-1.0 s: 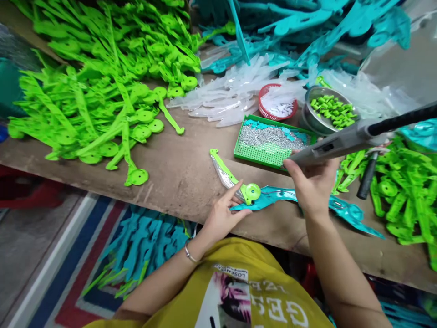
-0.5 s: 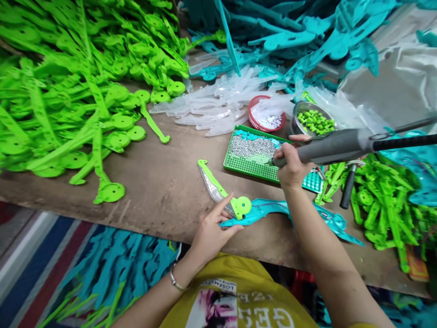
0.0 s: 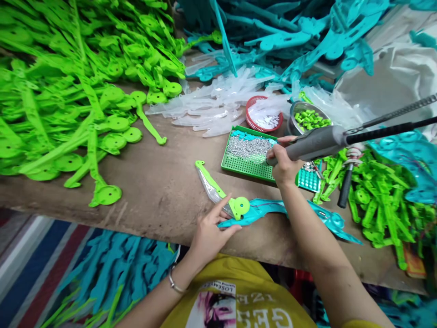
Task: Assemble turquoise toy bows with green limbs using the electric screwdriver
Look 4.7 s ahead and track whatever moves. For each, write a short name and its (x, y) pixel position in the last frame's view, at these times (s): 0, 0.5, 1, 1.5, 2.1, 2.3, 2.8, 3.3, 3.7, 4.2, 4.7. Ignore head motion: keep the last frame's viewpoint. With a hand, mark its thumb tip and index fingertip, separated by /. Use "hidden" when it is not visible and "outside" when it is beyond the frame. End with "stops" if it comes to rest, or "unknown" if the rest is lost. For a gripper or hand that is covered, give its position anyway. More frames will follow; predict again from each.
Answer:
grey electric screwdriver: (313, 145) (311, 144) (319, 213) (312, 172) (307, 144) (301, 141) (312, 159) (257, 169) (291, 158) (274, 130) (270, 126)
left hand: (238, 226)/(230, 195) (239, 226)/(230, 195) (240, 227)/(231, 196) (237, 225)/(232, 196) (242, 227)/(232, 194) (241, 226)/(232, 195) (243, 227)/(233, 195) (242, 227)/(237, 213) (244, 228)/(236, 200) (244, 229)/(232, 194) (244, 229)/(233, 195)
right hand: (275, 145)/(281, 143) (275, 144)/(281, 141) (250, 210)/(253, 194) unknown

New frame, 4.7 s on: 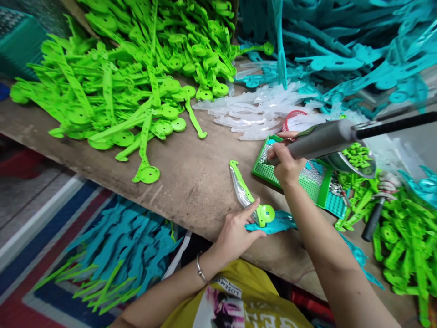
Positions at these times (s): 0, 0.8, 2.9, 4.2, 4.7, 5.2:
grey electric screwdriver: (318, 141) (253, 133) (375, 182) stops
turquoise toy bow body with green limb: (287, 220) (287, 220) (312, 239) (324, 246) (349, 260) (309, 238)
green bow limb with round hub: hidden hidden hidden (412, 246) outside (407, 287)
left hand: (265, 236)/(259, 200) (265, 236)/(259, 200) (238, 233)/(253, 219) (298, 256)/(319, 248) (358, 296)/(415, 307) (297, 260)/(316, 227)
right hand: (277, 143)/(282, 140) (224, 148)/(230, 150) (348, 214)/(350, 212) (429, 274)/(425, 260) outside/(415, 293) (386, 278)/(381, 270)

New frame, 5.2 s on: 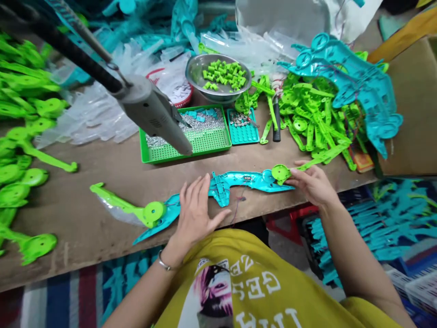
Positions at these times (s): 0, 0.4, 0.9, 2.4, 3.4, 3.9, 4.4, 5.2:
turquoise toy bow body with green limb: (217, 187) (203, 194) (198, 197) (162, 202) (175, 204) stops
green bow limb with round hub: (309, 163) (282, 174) (272, 180) (247, 174) (253, 188) stops
left hand: (229, 208)/(212, 176) (209, 212)/(196, 182) (204, 215)/(190, 185) (214, 192)/(216, 185) (257, 219)/(250, 191) (252, 187)/(255, 186) (248, 186)/(251, 186) (263, 217)/(252, 194)
right hand: (292, 169)/(297, 163) (267, 183)/(273, 177) (263, 188)/(276, 190) (234, 214)/(228, 207) (249, 171)/(254, 169) (243, 182)/(247, 183) (247, 182)/(255, 167) (254, 186)/(251, 177)

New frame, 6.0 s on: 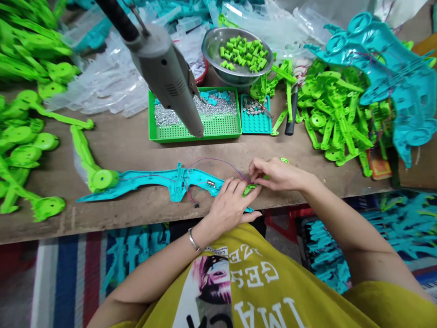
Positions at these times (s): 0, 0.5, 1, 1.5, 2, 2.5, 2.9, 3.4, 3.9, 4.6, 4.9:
left hand: (259, 214)/(259, 188) (259, 215)/(259, 185) (256, 220)/(257, 194) (236, 198)/(244, 188) (235, 196)/(241, 190) (244, 204)/(245, 200) (256, 194)/(259, 184) (253, 195)/(257, 184) (251, 197)/(255, 195) stops
right hand: (257, 180)/(253, 177) (262, 178)/(253, 172) (264, 185)/(255, 180) (260, 198)/(251, 187) (263, 193)/(259, 193) (266, 188)/(266, 190) (267, 185)/(266, 187) (273, 178)/(272, 179) (278, 171)/(274, 172) (279, 173)/(279, 170) (279, 172)/(278, 172)

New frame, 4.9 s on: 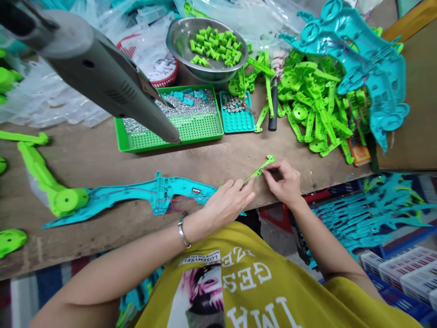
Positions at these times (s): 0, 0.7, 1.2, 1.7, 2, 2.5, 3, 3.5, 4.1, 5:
left hand: (240, 199)/(246, 197) (241, 199)/(246, 197) (241, 198)/(245, 197) (234, 199)/(247, 184) (239, 201)/(229, 191) (232, 195)/(230, 198) (230, 200)/(229, 198) (221, 206)/(232, 199) (234, 200)/(230, 198) (237, 194)/(234, 197)
right hand: (266, 170)/(265, 171) (263, 169)/(269, 167) (264, 176)/(258, 179) (271, 175)/(269, 167) (249, 186)/(243, 184) (245, 183)/(241, 182) stops

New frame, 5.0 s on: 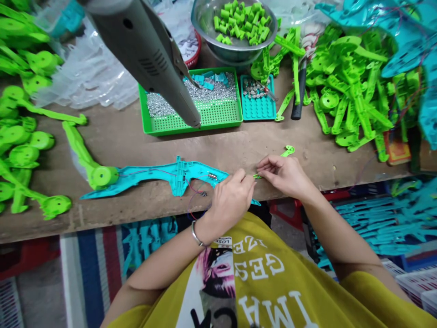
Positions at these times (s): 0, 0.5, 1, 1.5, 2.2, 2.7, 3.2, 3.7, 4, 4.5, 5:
left hand: (252, 183)/(249, 186) (244, 178)/(243, 182) (244, 179)/(243, 184) (241, 191)/(242, 189) (227, 179)/(226, 184) (225, 180)/(226, 186) (216, 177)/(217, 182) (216, 172)/(216, 174) (213, 165)/(217, 164) (215, 172)/(219, 177) (215, 172)/(218, 178)
right hand: (261, 173)/(257, 171) (259, 174)/(256, 171) (253, 178)/(252, 177) (252, 177)/(246, 178) (254, 178)/(243, 182) (240, 187)/(233, 182) (236, 186)/(224, 182) (235, 186)/(226, 184) (246, 164)/(235, 162) outside outside

